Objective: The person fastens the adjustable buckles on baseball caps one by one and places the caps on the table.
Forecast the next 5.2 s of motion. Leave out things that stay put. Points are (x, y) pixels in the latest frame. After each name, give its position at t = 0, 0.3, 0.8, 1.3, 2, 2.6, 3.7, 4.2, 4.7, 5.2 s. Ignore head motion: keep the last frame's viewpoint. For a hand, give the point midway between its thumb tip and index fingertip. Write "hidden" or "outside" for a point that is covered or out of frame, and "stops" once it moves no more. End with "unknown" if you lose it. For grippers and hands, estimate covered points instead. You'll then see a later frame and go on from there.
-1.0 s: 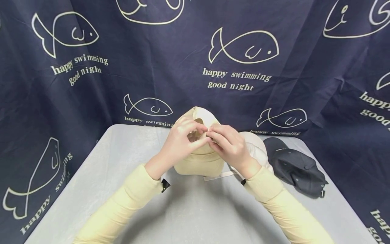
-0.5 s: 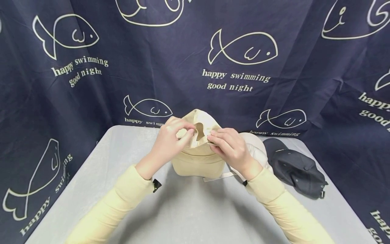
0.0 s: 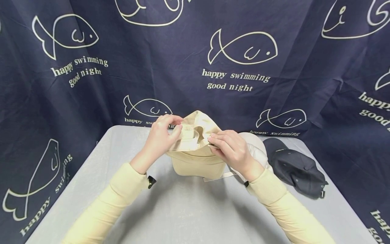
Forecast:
pale yellow baseball cap: (197, 145) (197, 145) (197, 147) (197, 147) (198, 148) (198, 148) (200, 152) (197, 154) (193, 155) (186, 153)
left hand: (184, 123) (183, 123) (186, 126) (187, 131) (186, 132) (186, 133) (186, 140) (182, 143) (176, 141) (167, 135)
right hand: (214, 142) (215, 143) (216, 148) (215, 149) (227, 131) (228, 131) (224, 146) (220, 149) (219, 144) (213, 138)

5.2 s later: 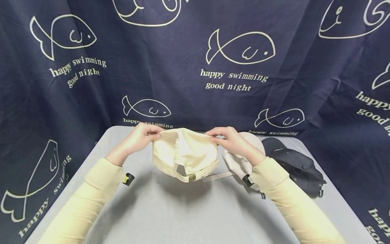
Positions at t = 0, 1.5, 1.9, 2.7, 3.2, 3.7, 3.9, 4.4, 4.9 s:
pale yellow baseball cap: (185, 152) (161, 138) (154, 146) (152, 156) stops
left hand: (166, 135) (140, 124) (133, 132) (131, 148) (132, 149) (133, 146) (139, 142) (163, 136) (192, 140)
right hand: (211, 138) (183, 126) (177, 135) (171, 152) (172, 154) (176, 149) (180, 147) (204, 139) (227, 141)

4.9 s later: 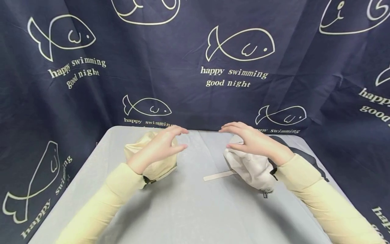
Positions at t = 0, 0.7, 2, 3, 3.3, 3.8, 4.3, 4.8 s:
off-white baseball cap with black lettering: (249, 163) (249, 163) (247, 159) (244, 158) (243, 156) (243, 152) (241, 147) (233, 145)
left hand: (191, 140) (219, 144) (236, 164) (235, 161) (235, 158) (233, 150) (230, 139) (223, 131)
right hand: (227, 140) (253, 155) (261, 167) (262, 158) (262, 152) (262, 142) (262, 135) (257, 129)

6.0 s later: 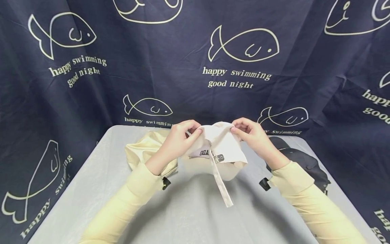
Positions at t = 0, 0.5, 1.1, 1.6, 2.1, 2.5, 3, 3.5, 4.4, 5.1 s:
off-white baseball cap with black lettering: (215, 149) (207, 153) (208, 152) (208, 151) (207, 151) (206, 151) (205, 151) (204, 153) (207, 154) (210, 157)
left hand: (205, 131) (198, 134) (199, 132) (198, 130) (199, 130) (199, 131) (198, 131) (197, 132) (202, 128) (219, 142)
right hand: (235, 129) (228, 132) (231, 131) (232, 142) (221, 159) (219, 160) (222, 157) (225, 154) (233, 146) (233, 144)

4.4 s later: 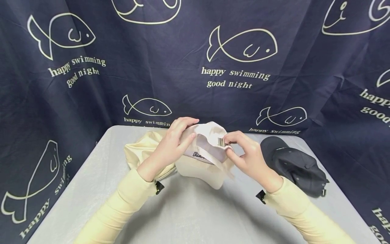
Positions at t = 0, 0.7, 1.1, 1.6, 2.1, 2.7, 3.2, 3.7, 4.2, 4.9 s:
left hand: (201, 128) (218, 141) (219, 142) (219, 141) (218, 143) stops
right hand: (231, 145) (231, 143) (229, 142) (226, 144) (225, 142) (225, 143) (225, 144) (225, 147) (226, 149) (222, 152)

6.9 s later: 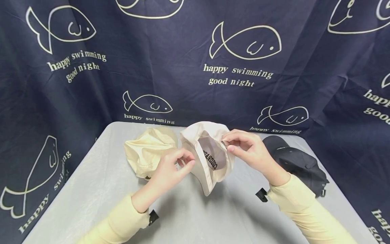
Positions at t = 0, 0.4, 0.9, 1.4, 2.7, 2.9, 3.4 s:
left hand: (198, 163) (204, 171) (209, 178) (207, 177) (207, 148) (207, 145) (204, 137)

